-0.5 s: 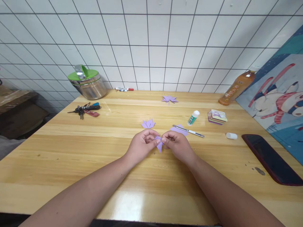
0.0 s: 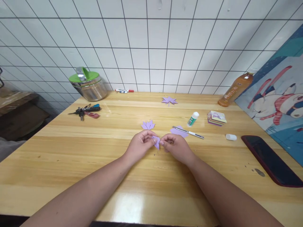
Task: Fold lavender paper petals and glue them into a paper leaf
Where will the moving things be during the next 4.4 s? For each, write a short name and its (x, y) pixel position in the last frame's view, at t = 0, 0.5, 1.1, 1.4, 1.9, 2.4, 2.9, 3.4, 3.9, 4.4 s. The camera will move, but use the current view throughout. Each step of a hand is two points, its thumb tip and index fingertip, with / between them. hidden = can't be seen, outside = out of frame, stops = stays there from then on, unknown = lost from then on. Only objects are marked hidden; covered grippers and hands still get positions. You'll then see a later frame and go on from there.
left hand: (159, 140)/(158, 137) (157, 137)/(156, 138) (160, 142)/(159, 144) (159, 141)/(160, 143) (157, 138)/(159, 137) (160, 141)/(158, 139) (162, 143)/(161, 141) (163, 142)/(161, 144) stops
right hand: (161, 142)/(161, 145) (159, 142)/(158, 143) (162, 142)/(161, 145) (164, 142)/(160, 136) (159, 144)/(161, 139) (163, 143)/(158, 138) (164, 138)/(163, 140) stops

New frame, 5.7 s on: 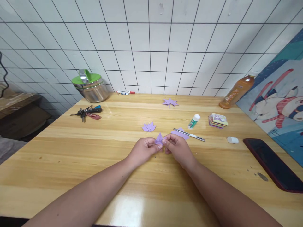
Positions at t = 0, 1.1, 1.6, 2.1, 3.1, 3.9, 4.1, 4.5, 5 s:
folded lavender paper petal: (160, 141) (165, 144) (168, 144) (167, 145) (166, 141) (164, 138) stops
folded lavender paper petal: (149, 127) (149, 127) (150, 127) (150, 130) (159, 148) (157, 151) stops
green and white glue stick: (194, 121) (194, 121) (194, 121) (190, 125) (181, 135) (167, 144) (166, 145) (166, 143) (167, 141)
left hand: (164, 146)/(163, 148) (166, 151)/(166, 156) (151, 140)/(149, 127) (152, 142)/(151, 132) (156, 149)/(162, 145) (158, 151)/(163, 147) stops
right hand: (161, 141)/(163, 143) (162, 141)/(166, 145) (175, 135)/(175, 132) unknown

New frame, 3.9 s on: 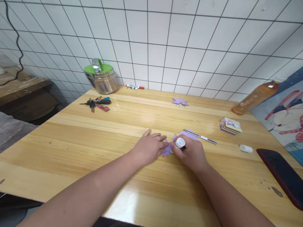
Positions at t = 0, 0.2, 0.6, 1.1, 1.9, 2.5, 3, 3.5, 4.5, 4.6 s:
green and white glue stick: (178, 144) (177, 145) (177, 143) (178, 141) (179, 146) (177, 143) (182, 139) (179, 146) (214, 124) (212, 123)
right hand: (172, 143)/(175, 144) (170, 143)/(174, 144) (170, 142)/(174, 142) (171, 140)/(175, 141) (173, 145)/(175, 145) (171, 142)/(174, 141) (175, 139)/(178, 138) (172, 146)/(175, 145) (212, 127)/(216, 125) (213, 124)/(213, 122)

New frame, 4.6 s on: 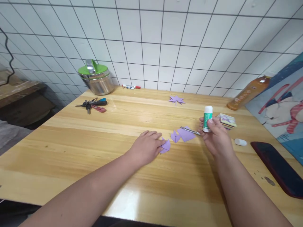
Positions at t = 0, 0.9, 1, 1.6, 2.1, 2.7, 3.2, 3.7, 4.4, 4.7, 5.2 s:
folded lavender paper petal: (175, 137) (175, 137) (175, 137) (177, 137) (176, 137) (170, 146) stops
left hand: (162, 148)/(167, 143) (162, 146)/(163, 146) (161, 148)/(163, 147) (161, 146)/(162, 148) (161, 146)/(163, 148) (165, 152)/(165, 149) (164, 153)/(164, 148) (164, 153)/(166, 146) (165, 152)/(165, 151) (165, 152)/(167, 149) (166, 152)/(169, 150)
right hand: (208, 120)/(208, 118) (208, 123)/(219, 112) (209, 126)/(206, 119) (176, 140)/(175, 135) (179, 137)/(179, 139) (172, 146)/(172, 145) stops

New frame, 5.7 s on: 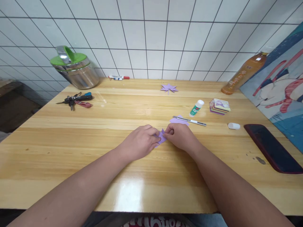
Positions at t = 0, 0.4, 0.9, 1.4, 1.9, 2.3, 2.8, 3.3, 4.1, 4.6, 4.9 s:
folded lavender paper petal: (161, 136) (162, 136) (162, 136) (161, 136) (163, 135) (163, 135) (161, 139) (156, 133) stops
folded lavender paper petal: (159, 141) (159, 141) (159, 140) (158, 140) (157, 143) (157, 142) (155, 144) (149, 132) (149, 135) stops
left hand: (159, 143)/(161, 142) (159, 144)/(163, 142) (160, 143)/(162, 142) (158, 145)/(161, 142) (156, 141)/(163, 143) (156, 142)/(164, 143) (158, 141)/(160, 135) unknown
right hand: (165, 134)/(167, 136) (165, 134)/(167, 135) (165, 134)/(166, 132) (165, 134)/(166, 134) (164, 136)/(168, 131) (162, 143)/(167, 134) (165, 134)/(165, 132) (162, 132)/(164, 132) (159, 134)/(160, 136) (158, 135)/(158, 137) (161, 131)/(158, 133)

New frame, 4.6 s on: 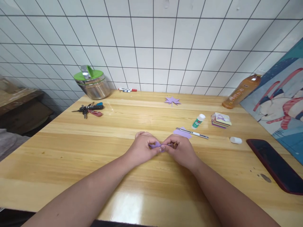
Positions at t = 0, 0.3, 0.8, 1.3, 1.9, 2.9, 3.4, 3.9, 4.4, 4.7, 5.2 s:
folded lavender paper petal: (159, 146) (160, 145) (161, 139) (161, 141) (162, 140) (158, 127) (156, 124) stops
folded lavender paper petal: (155, 145) (156, 145) (155, 139) (157, 145) (157, 144) (154, 127) (152, 124) stops
flat lavender paper sheet: (182, 133) (182, 133) (182, 133) (182, 133) (182, 133) (182, 133) (183, 134) (183, 132) (184, 133) (184, 132) (187, 129)
left hand: (163, 147)/(160, 150) (164, 151)/(161, 150) (162, 142)/(160, 143) (162, 140)/(159, 141) (159, 138)/(156, 129) (158, 144)/(157, 130) (159, 145)/(159, 137) (159, 143)/(159, 135) (160, 144)/(160, 138) stops
right hand: (162, 145)/(162, 147) (165, 142)/(162, 143) (160, 147)/(160, 146) (162, 145)/(167, 148) (163, 144)/(163, 141) (180, 139)/(182, 135) (186, 133)/(185, 135) (183, 134)/(184, 134) (185, 134)/(183, 132) (183, 136)/(184, 132) (192, 134)/(188, 127)

